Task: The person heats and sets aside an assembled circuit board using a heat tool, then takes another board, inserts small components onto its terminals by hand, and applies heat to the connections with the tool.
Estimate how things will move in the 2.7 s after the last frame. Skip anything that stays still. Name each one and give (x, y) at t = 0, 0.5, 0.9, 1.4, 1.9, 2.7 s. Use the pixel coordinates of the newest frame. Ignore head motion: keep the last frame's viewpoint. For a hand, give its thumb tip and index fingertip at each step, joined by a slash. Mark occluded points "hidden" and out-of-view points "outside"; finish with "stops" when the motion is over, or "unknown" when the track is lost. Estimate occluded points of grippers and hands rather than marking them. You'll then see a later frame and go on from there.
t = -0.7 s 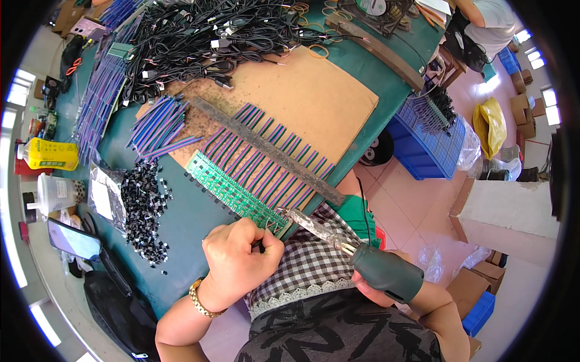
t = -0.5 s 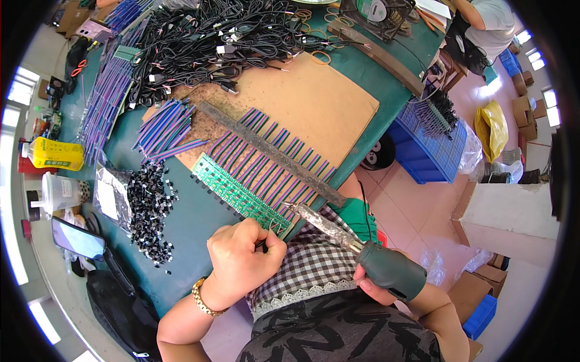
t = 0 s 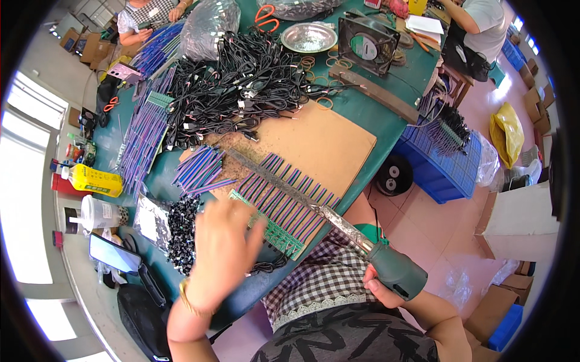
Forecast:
dark green soldering gun: (381, 257) (382, 242) (374, 239) (321, 213) (336, 214) (345, 218)
bundled black USB cable: hidden (209, 142) (213, 221) (286, 270) (297, 264) (297, 260)
left hand: (257, 221)/(251, 213) (193, 129)/(193, 126) (209, 207)/(211, 202) (281, 267)/(283, 265) (292, 269)/(289, 264) (284, 261)/(287, 260)
right hand: (366, 285)/(365, 279) (367, 273)/(364, 261) (359, 270)/(357, 254) (306, 267)/(303, 237) (307, 262)/(311, 224) (309, 262)/(318, 226)

